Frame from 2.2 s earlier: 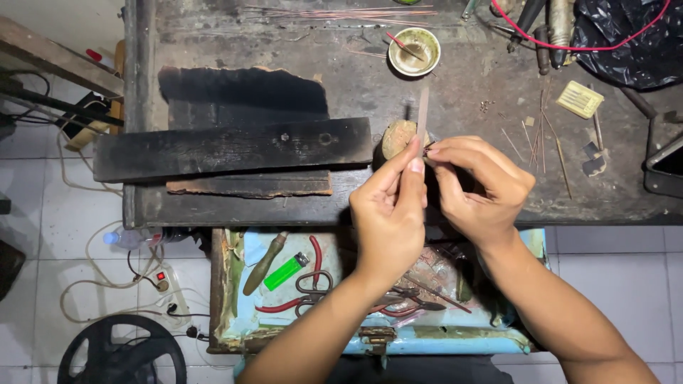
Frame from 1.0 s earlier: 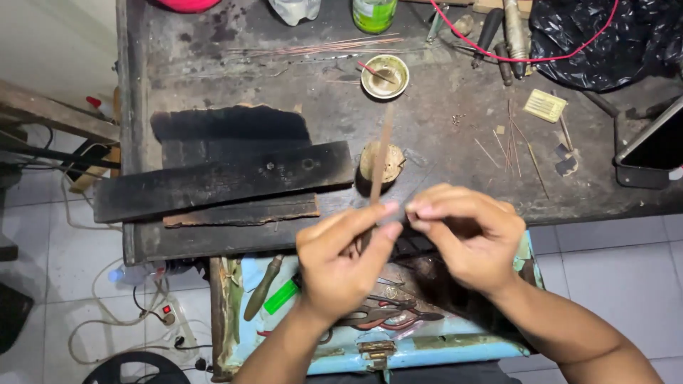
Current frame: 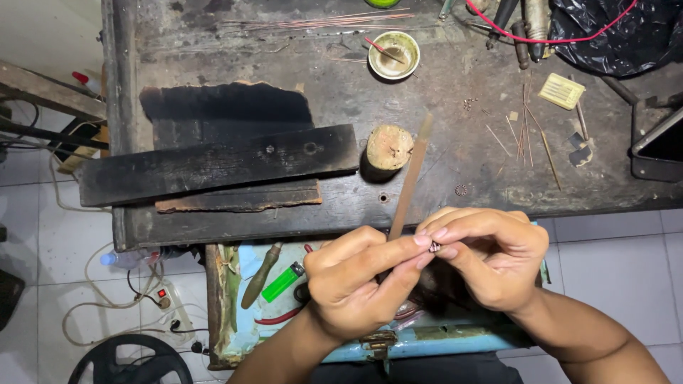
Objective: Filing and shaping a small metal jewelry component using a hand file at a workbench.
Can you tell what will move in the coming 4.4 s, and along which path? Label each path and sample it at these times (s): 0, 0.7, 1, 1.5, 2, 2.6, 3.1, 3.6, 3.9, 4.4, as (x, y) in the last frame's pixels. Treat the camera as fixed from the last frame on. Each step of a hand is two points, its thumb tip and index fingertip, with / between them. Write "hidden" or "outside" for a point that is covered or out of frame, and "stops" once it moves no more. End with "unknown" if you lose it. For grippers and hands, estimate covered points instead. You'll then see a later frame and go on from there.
right hand: (442, 247)/(439, 240) (442, 248)/(428, 239) (446, 247)/(438, 238) (440, 251)/(442, 247) (441, 255)/(444, 248) (439, 248)/(442, 241) (440, 248)/(447, 231) (441, 247)/(449, 228) (446, 244)/(458, 226) (448, 246)/(444, 229)

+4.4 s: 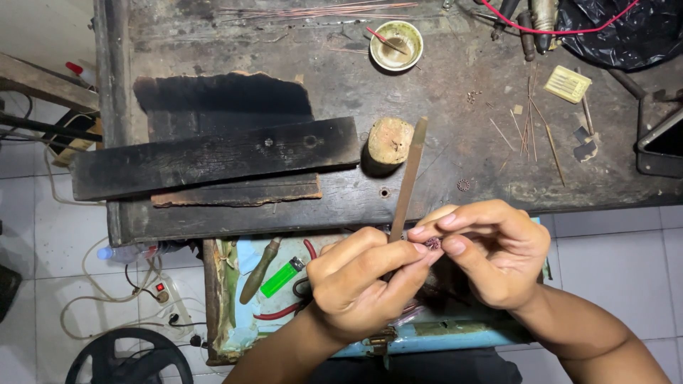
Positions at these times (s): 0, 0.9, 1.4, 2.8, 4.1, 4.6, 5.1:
flat metal hand file: (409, 183) (409, 187) (409, 180) (373, 198) (386, 184) (383, 172) (385, 161)
small metal jewelry component: (433, 243) (434, 247) (439, 239) (419, 163) (409, 150) stops
left hand: (430, 250)/(421, 247) (432, 246)/(420, 245) (431, 243)/(424, 237) (360, 255)/(363, 214) (379, 225)/(389, 198) (378, 213)/(384, 184) (379, 202)/(387, 173)
right hand: (451, 243)/(447, 225) (452, 242)/(460, 218) (452, 241)/(473, 210) (424, 164)/(429, 158) (423, 151)/(419, 158) stops

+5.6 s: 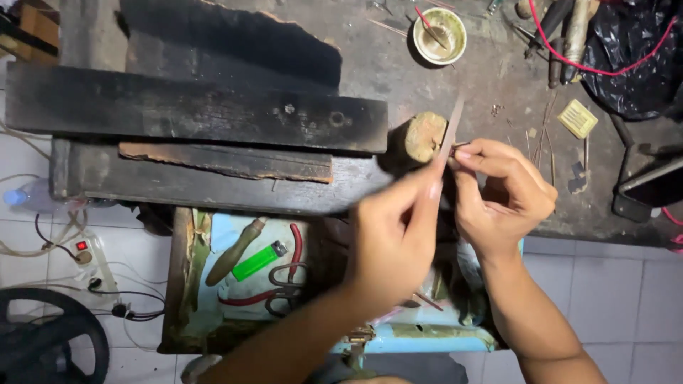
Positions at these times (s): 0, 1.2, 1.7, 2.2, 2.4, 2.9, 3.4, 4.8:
flat metal hand file: (445, 149) (433, 162) (430, 174) (433, 178) (450, 136) (450, 137) (443, 154) (441, 181)
left hand: (431, 184)/(446, 157) (420, 210)/(428, 178) (418, 216)/(429, 180) (418, 224)/(427, 192) (437, 176)/(446, 147) (433, 177)/(443, 149) (428, 196)/(438, 167) (431, 224)/(435, 193)

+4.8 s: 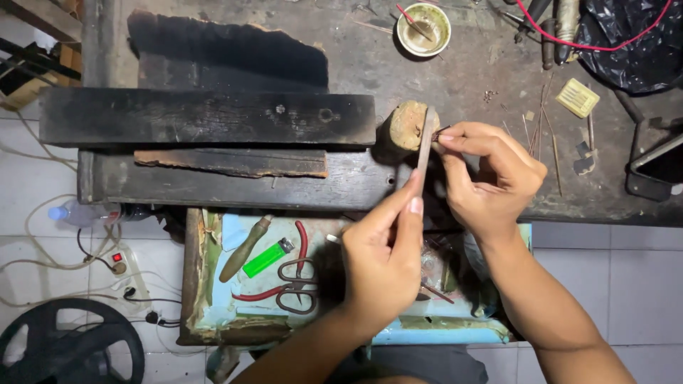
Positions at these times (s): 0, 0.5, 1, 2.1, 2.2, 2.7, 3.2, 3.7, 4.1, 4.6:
flat metal hand file: (423, 162) (432, 118) (431, 139) (435, 128) (438, 126) (458, 150) (457, 159) (458, 167) (454, 167) (449, 161)
small metal jewelry component: (435, 137) (438, 137) (438, 136) (439, 136) (440, 138) (468, 225) (472, 236) (471, 239) stops
left hand: (414, 204)/(419, 175) (430, 164)/(429, 135) (429, 187)/(426, 157) (422, 160)/(432, 134) (422, 158)/(432, 132) (459, 226)/(465, 209) (461, 238)/(467, 224) (462, 245)/(465, 229) (465, 247)/(466, 233) (471, 249)/(462, 233)
right hand: (452, 140)/(446, 146) (453, 139)/(449, 147) (458, 140)/(450, 147) (455, 141)/(450, 146) (456, 141)/(450, 147) (468, 227)/(476, 226) (471, 238)/(473, 231) (474, 239)/(471, 231) (476, 239)/(464, 229) (476, 240)/(456, 231)

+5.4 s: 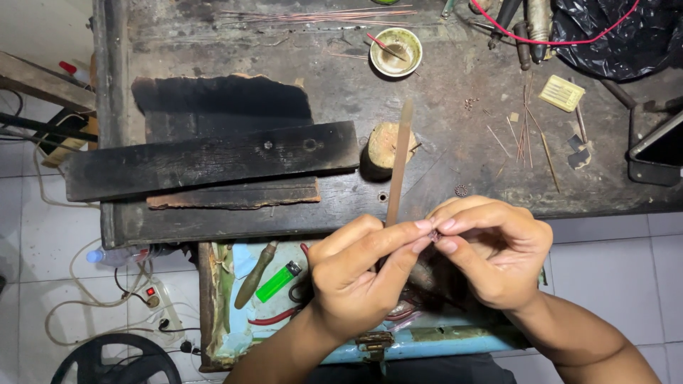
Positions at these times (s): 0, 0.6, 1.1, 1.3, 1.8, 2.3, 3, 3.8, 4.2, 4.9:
flat metal hand file: (398, 171) (390, 199) (393, 185) (392, 179) (392, 160) (391, 175) (393, 149) (403, 174) (406, 171) (393, 144)
small metal jewelry component: (434, 235) (408, 157) (412, 156) (411, 155) (411, 154) (414, 154) (414, 154) (413, 155) (414, 155) (424, 186)
left hand: (423, 235)/(424, 224) (383, 241)/(387, 205) (387, 227)/(395, 197) (385, 219)/(393, 189) (387, 195)/(396, 168) (388, 219)/(393, 187) (390, 192)/(396, 162) (398, 218)/(402, 186) (406, 211)/(402, 178) (414, 199)/(411, 178)
right hand: (442, 238)/(446, 232) (417, 156)/(419, 160) (422, 155)/(420, 163) (421, 156)/(420, 162) (420, 156)/(419, 161) (420, 154)/(422, 158) (423, 154)/(422, 159) (422, 155)/(422, 160) (424, 156)/(424, 162) (430, 186)/(435, 182)

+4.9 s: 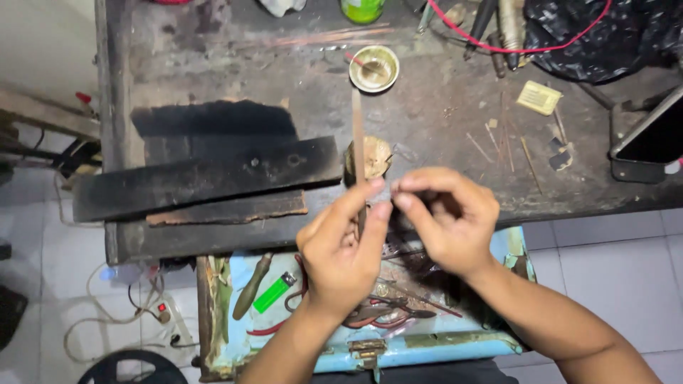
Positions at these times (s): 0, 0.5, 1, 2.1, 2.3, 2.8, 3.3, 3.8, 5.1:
flat metal hand file: (359, 155) (379, 188) (381, 191) (400, 253) (405, 265) (400, 260) (387, 240) (394, 268) (398, 279)
small metal jewelry component: (395, 192) (415, 243) (417, 247) (422, 228) (422, 231) (415, 230) (407, 238) (409, 238) hidden
left hand: (382, 205)/(377, 186) (405, 249)/(400, 237) (407, 251)/(403, 239) (389, 300)/(390, 258) (395, 312)/(393, 271) (391, 309)/(388, 270) (382, 293)/(376, 249) (386, 310)/(382, 272) (376, 324)/(383, 286)
right hand: (400, 192)/(404, 188) (422, 243)/(422, 238) (425, 249)/(423, 241) (429, 234)/(436, 223) (427, 233)/(432, 229) (420, 232)/(425, 230) (415, 242)/(420, 238) (412, 239)/(418, 237) (418, 255)/(422, 248)

